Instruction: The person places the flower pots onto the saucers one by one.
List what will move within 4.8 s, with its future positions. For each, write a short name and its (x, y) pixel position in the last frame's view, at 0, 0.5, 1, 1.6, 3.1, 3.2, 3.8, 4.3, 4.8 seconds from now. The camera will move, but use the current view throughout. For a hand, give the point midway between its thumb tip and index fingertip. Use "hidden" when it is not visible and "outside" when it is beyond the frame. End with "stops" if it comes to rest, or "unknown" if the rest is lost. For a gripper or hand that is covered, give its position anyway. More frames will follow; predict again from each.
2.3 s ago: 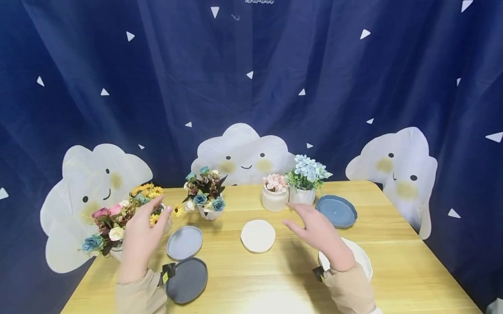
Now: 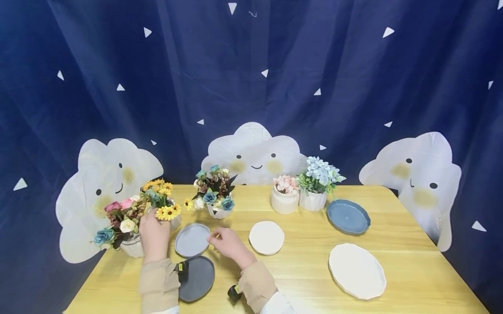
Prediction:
white pot with yellow sunflowers: (166, 211) (166, 211) (166, 211) (168, 207) (172, 203) (172, 203) (173, 201) (179, 210) (188, 218)
left hand: (158, 217) (163, 212) (162, 207) (163, 207) (166, 203) (166, 202) (166, 201) (172, 208) (179, 216)

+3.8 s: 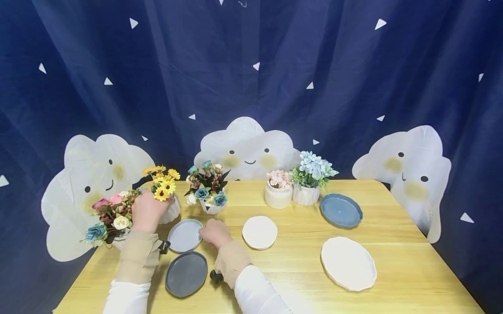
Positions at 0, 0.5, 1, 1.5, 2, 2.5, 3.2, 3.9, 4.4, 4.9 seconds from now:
white pot with yellow sunflowers: (163, 198) (169, 206) (179, 215) (185, 222) (185, 223) (186, 223) (185, 224) stops
left hand: (158, 198) (163, 205) (171, 213) (178, 220) (179, 220) (181, 220) (173, 220) (145, 212) (98, 225) (70, 237)

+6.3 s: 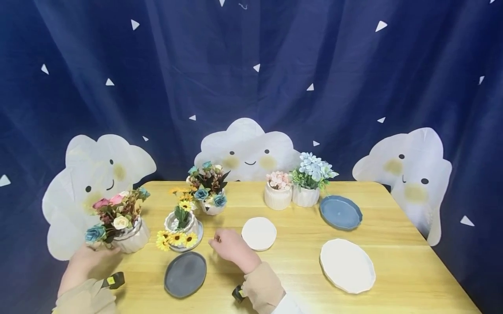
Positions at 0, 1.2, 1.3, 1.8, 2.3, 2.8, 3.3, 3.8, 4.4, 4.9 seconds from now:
white ribbed pot with pink, cream and teal roses: (123, 223) (123, 222) (123, 222) (123, 222) (124, 222) (122, 223) (118, 224) (114, 222) (110, 216) (116, 211)
left hand: (108, 246) (119, 225) (120, 226) (121, 225) (121, 223) (120, 223) (115, 223) (112, 219) (111, 212) (115, 207)
right hand: (210, 245) (203, 265) (203, 265) (202, 268) stops

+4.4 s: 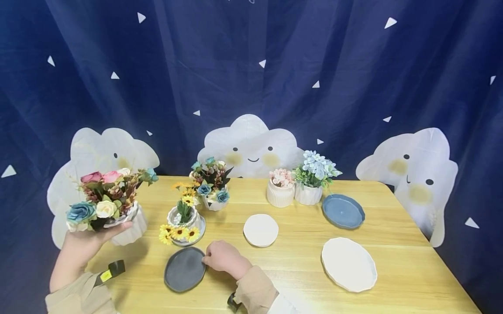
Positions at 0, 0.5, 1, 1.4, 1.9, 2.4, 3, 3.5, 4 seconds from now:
white ribbed pot with pink, cream and teal roses: (115, 209) (121, 204) (130, 202) (132, 204) (118, 220) (128, 234) (153, 245) (172, 246) (180, 249)
left hand: (115, 206) (119, 201) (130, 203) (128, 207) (115, 221) (121, 237) (150, 248) (169, 249) (174, 251)

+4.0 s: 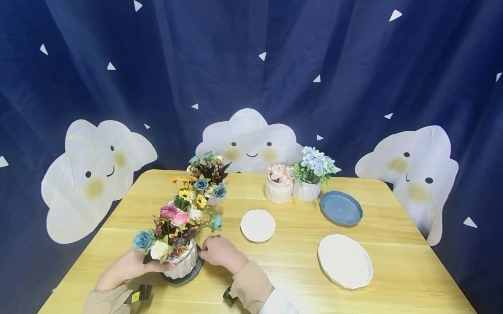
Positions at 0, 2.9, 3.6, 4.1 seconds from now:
left hand: (170, 247) (150, 250) (124, 232) (113, 210)
right hand: (200, 258) (201, 258) (209, 246) (224, 231)

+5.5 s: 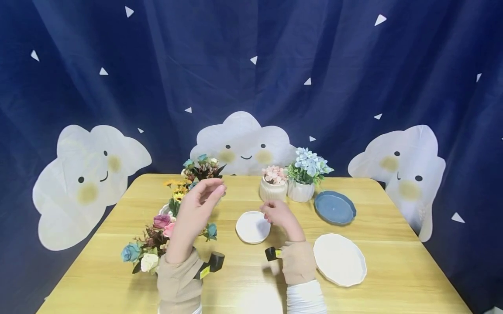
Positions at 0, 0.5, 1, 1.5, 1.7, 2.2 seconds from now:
left hand: (222, 186) (240, 188) (236, 195) (228, 203) (225, 204) (212, 203)

